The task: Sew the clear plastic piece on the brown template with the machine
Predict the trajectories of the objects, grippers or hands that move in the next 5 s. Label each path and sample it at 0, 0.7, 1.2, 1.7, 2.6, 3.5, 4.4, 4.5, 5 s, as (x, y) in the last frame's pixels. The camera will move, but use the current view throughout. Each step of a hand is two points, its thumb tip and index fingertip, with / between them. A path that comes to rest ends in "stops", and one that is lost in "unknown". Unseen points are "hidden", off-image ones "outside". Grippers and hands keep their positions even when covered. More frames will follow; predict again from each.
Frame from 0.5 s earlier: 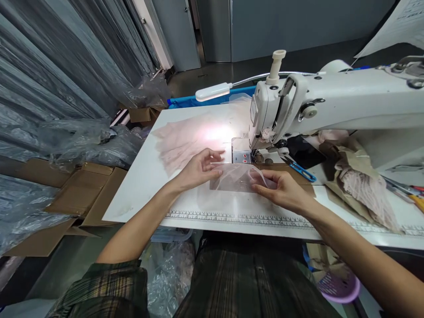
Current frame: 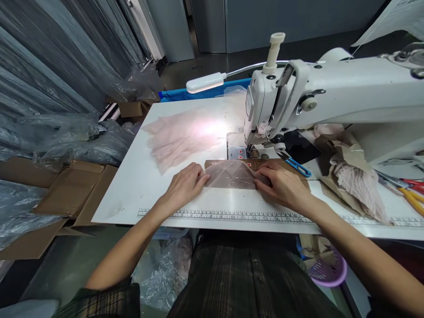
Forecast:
sheer pale pink piece: (231, 177) (243, 203) (239, 175) (243, 178) (234, 187) (237, 171) (239, 169) (238, 172) (236, 169)
left hand: (209, 176)/(201, 180) (233, 190)/(239, 175) (229, 172)/(225, 166) (239, 229)/(242, 208) (238, 171)/(240, 174) (240, 152)/(231, 154) (231, 167)/(230, 171) (238, 182)/(238, 179) (241, 194)/(244, 194)
right hand: (257, 184)/(255, 180) (255, 192)/(247, 187) (257, 166)/(261, 171) (268, 173)/(266, 169) (251, 175)/(247, 176) (246, 177)/(258, 189) (251, 204)/(236, 199) (251, 209)/(241, 211) (265, 175)/(251, 171)

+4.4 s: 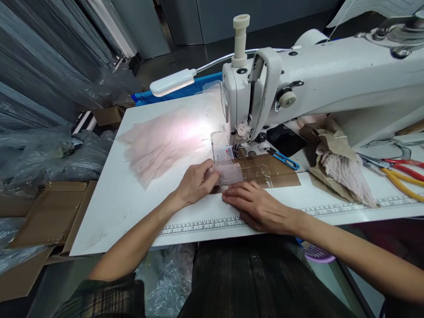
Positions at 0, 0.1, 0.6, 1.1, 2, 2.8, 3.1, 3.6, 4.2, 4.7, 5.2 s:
left hand: (217, 173)/(218, 176) (226, 189)/(226, 184) (231, 200)/(234, 199) (231, 198)/(227, 198) (234, 200)/(234, 193) (233, 195)/(234, 194) (234, 196)/(235, 194) (234, 195)/(234, 194) (233, 196)/(235, 194) (234, 205)/(230, 189) (226, 181)/(224, 170)
right hand: (242, 210)/(227, 207) (243, 215)/(234, 218) (254, 176)/(239, 174) (245, 185)/(230, 178) (250, 182)/(238, 186) (242, 175)/(230, 173) (243, 175)/(230, 171) (244, 174)/(231, 172) (247, 180)/(232, 180) stops

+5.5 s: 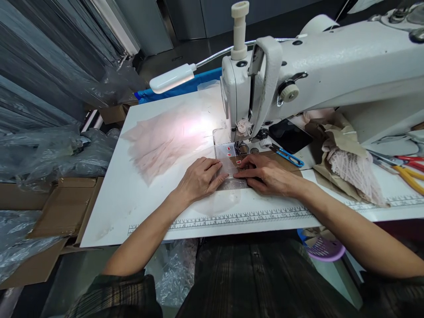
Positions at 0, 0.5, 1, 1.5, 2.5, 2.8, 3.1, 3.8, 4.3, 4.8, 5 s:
sheer pale pink piece: (227, 170) (227, 169) (228, 169) (226, 173) (226, 173) (227, 174) (227, 174) (233, 172) (233, 171) (235, 165) (230, 153)
left hand: (227, 176)/(224, 167) (230, 177)/(227, 160) (231, 178)/(227, 162) (231, 168)/(233, 154) (231, 164)/(234, 151) (232, 164)/(235, 151) (232, 164)/(235, 151) (232, 172)/(235, 163) (236, 163)/(233, 153) (234, 186)/(235, 177) (230, 163)/(229, 165)
right hand: (248, 179)/(233, 179) (248, 178)/(233, 179) (246, 179)/(232, 179) (246, 174)/(232, 170) (245, 170)/(231, 165) (244, 169)/(230, 166) (245, 170)/(232, 165) (245, 169)/(234, 165) (244, 168)/(233, 159) (253, 160)/(244, 157) (254, 161)/(246, 160)

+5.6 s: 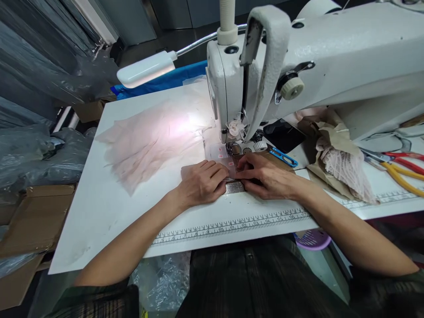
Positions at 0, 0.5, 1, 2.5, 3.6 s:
sheer pale pink piece: (221, 158) (222, 158) (223, 161) (216, 149) (212, 137)
left hand: (226, 180)/(228, 180) (229, 180)/(230, 180) (230, 186)/(232, 181) (231, 185)/(229, 168) (226, 179)/(226, 154)
right hand: (244, 183)/(229, 183) (246, 185)/(232, 186) (245, 172)/(230, 163) (241, 173)/(229, 167) (243, 156)/(240, 163)

